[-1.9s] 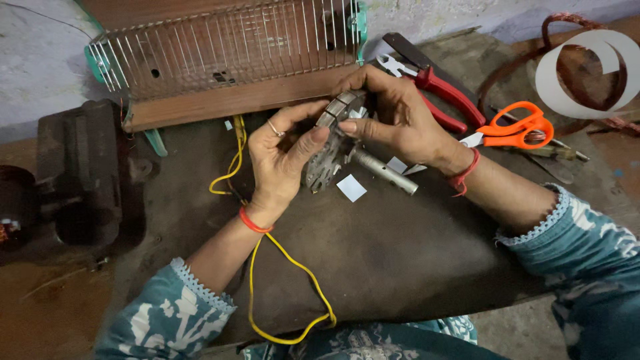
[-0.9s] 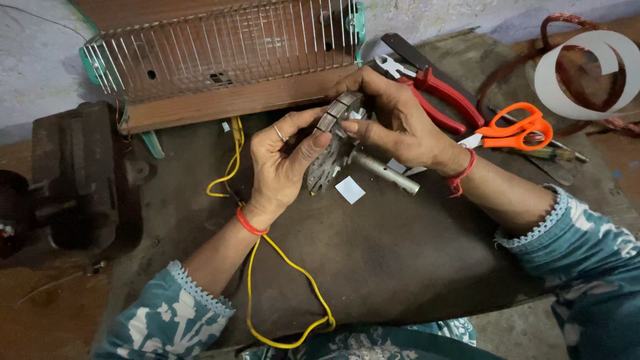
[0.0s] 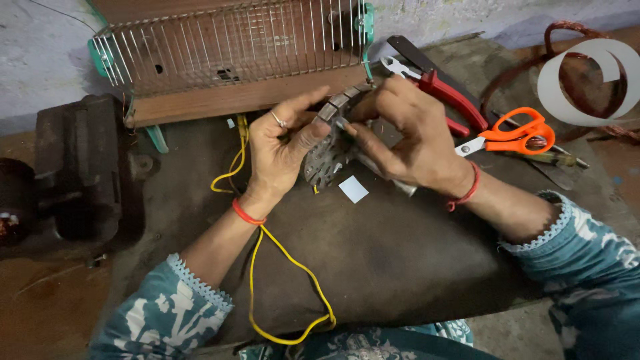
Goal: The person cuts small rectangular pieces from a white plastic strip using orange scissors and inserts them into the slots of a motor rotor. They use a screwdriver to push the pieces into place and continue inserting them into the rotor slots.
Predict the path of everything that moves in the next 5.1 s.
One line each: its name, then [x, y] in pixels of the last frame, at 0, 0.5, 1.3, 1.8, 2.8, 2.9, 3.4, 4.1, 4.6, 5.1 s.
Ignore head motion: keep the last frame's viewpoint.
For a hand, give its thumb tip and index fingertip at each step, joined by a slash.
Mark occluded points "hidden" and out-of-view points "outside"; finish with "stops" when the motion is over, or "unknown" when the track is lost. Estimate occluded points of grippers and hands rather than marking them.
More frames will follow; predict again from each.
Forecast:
slotted metal motor rotor with shaft: [334, 138] [340, 138] [340, 122] [331, 117] stops
small white plastic piece: [342, 123] [358, 119] [382, 114] [435, 74] [387, 175] [388, 175] [382, 180] [385, 187] [384, 186] [382, 176]
left hand: [326, 129]/[323, 91] [335, 143]/[325, 119] [334, 127]/[320, 107] [316, 107]/[294, 73] [393, 175]/[397, 182] [389, 176]/[392, 184] [385, 183]/[386, 183] [386, 184]/[384, 184] [388, 183]/[382, 182] [388, 182]/[382, 176]
right hand: [358, 124]/[365, 110] [356, 131]/[365, 124] [395, 107]/[406, 112] [432, 81]/[434, 81] [409, 176]/[398, 170] [410, 169]/[392, 159] [404, 133]/[389, 119] [413, 125]/[415, 118] [391, 139]/[399, 131] [404, 182]/[406, 178]

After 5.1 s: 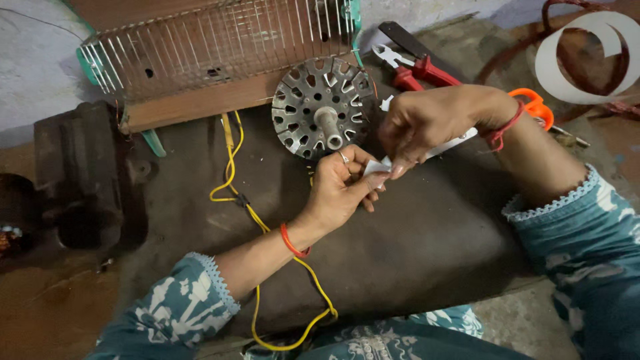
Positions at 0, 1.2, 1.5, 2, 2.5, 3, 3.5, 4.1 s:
orange-handled scissors: [492, 125] [492, 125] [492, 125] [492, 125] [492, 125] [492, 143] [449, 186] [447, 179]
small white plastic piece: [376, 169] [368, 155] [368, 157] [367, 164] [369, 164] [358, 163] [355, 158] [353, 156]
left hand: [382, 175]/[377, 168] [367, 160]/[363, 149] [366, 162]/[366, 151] [344, 150]/[362, 154] [367, 177]/[368, 157] [360, 171]/[361, 153] [356, 162]/[355, 154] [355, 160]/[351, 154]
right hand: [398, 174]/[401, 170] [384, 159]/[384, 159] [386, 160]/[380, 154] [377, 161]/[374, 156] [395, 165]/[382, 156] [456, 156]/[431, 131] [419, 178]/[421, 159] [488, 201]/[448, 170]

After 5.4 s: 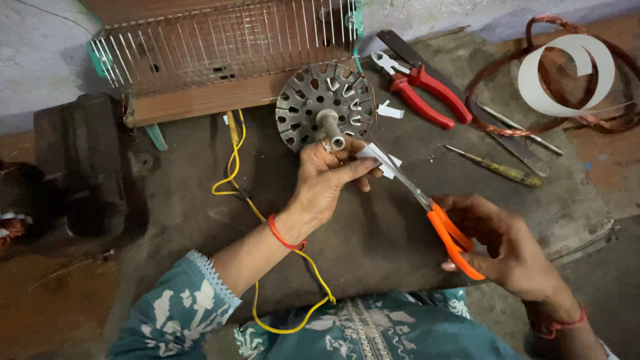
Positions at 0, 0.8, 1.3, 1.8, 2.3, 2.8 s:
left hand: [367, 163]/[367, 152] [379, 166]/[377, 158] [377, 165]/[376, 157] [376, 165]/[375, 159] [379, 167]/[377, 162] [378, 163]/[379, 154]
right hand: [446, 264]/[440, 205] [435, 259]/[434, 200] [429, 263]/[429, 208] [432, 262]/[430, 212] [432, 261]/[429, 215] [442, 245]/[440, 210]

